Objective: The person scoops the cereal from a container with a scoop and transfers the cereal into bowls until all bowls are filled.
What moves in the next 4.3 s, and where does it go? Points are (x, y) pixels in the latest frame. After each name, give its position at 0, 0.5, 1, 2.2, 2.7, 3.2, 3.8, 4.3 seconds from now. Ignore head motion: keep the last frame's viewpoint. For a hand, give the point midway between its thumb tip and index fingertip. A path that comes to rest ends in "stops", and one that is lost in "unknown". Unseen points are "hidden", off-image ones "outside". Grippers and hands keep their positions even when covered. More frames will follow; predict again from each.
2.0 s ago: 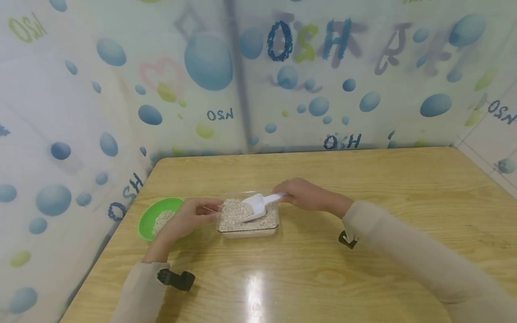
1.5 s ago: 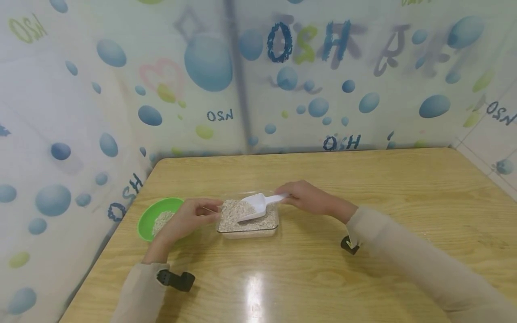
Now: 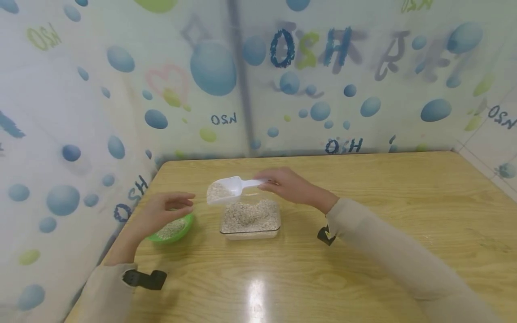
white plastic scoop: (230, 188) (203, 190) (193, 201) (183, 208) (180, 212) (180, 213) (183, 209) (186, 207)
left hand: (189, 203) (163, 202) (145, 206) (146, 219) stops
right hand: (252, 182) (225, 182) (211, 192) (194, 196) (187, 201) (191, 200) (192, 197) (193, 195)

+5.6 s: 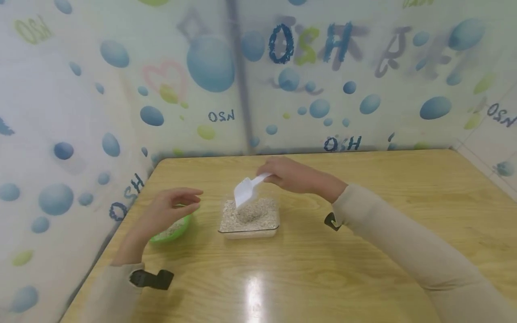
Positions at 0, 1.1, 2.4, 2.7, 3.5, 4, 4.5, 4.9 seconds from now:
white plastic scoop: (247, 189) (260, 201) (252, 203) (248, 206) (248, 206) (246, 204) (244, 205) (251, 201)
left hand: (197, 200) (218, 211) stops
right hand: (256, 181) (271, 193) (264, 197) (262, 202) (261, 199) (262, 195) (261, 196) (269, 194)

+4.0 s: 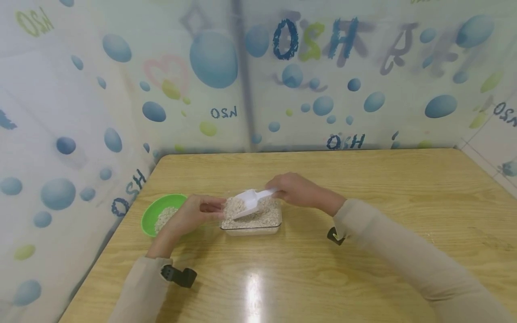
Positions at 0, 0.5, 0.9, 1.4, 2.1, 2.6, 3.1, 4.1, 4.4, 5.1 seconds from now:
white plastic scoop: (249, 202) (247, 203) (253, 199) (255, 191) (230, 187) (212, 187) (192, 189) (183, 201) (179, 204) (177, 206)
left hand: (221, 208) (220, 208) (220, 209) (219, 208) (190, 202) (171, 203) (146, 206) (141, 216) stops
right hand: (264, 193) (264, 194) (272, 192) (274, 187) (253, 181) (234, 180) (215, 181) (199, 191) (192, 192) (185, 193)

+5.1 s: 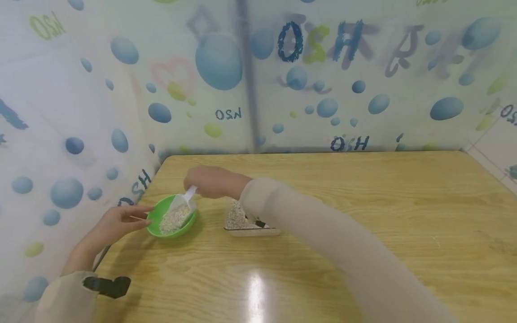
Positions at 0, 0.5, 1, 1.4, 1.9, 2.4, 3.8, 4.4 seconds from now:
white plastic scoop: (182, 205) (184, 202) (186, 197) (189, 194) (219, 184) (248, 188) (271, 192) (269, 197)
left hand: (148, 215) (148, 214) (147, 215) (144, 212) (173, 203) (210, 205) (225, 209) (225, 209)
right hand: (190, 193) (187, 191) (192, 185) (197, 179) (227, 170) (255, 175) (270, 178) (274, 184)

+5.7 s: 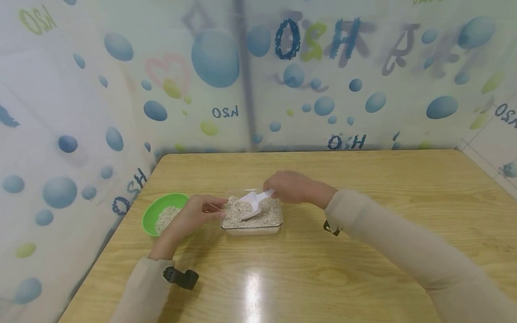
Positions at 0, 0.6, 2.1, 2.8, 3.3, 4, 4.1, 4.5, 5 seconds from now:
white plastic scoop: (252, 203) (253, 203) (228, 189) (200, 187) (189, 190) (178, 198) (176, 199) (177, 199) (182, 195)
left hand: (222, 208) (222, 208) (190, 201) (150, 203) (143, 209) stops
right hand: (267, 197) (270, 197) (250, 183) (220, 179) (207, 181) (187, 184) (184, 184) (183, 186) (187, 188)

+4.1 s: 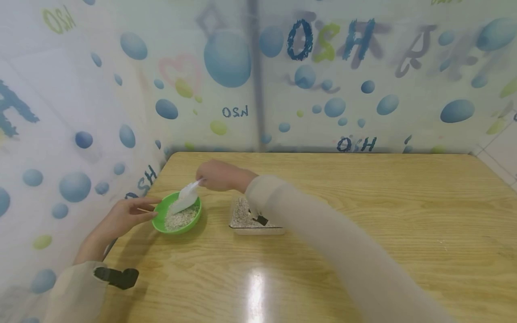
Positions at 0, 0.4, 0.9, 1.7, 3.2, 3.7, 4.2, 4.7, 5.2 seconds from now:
white plastic scoop: (186, 196) (187, 197) (192, 193) (196, 191) (271, 190) (283, 200) (278, 203) (272, 206) (272, 207)
left hand: (155, 207) (155, 206) (154, 207) (154, 207) (221, 201) (230, 207) stops
right hand: (194, 183) (193, 184) (197, 186) (203, 182) (277, 177) (284, 184) (278, 191) (275, 193) (280, 199)

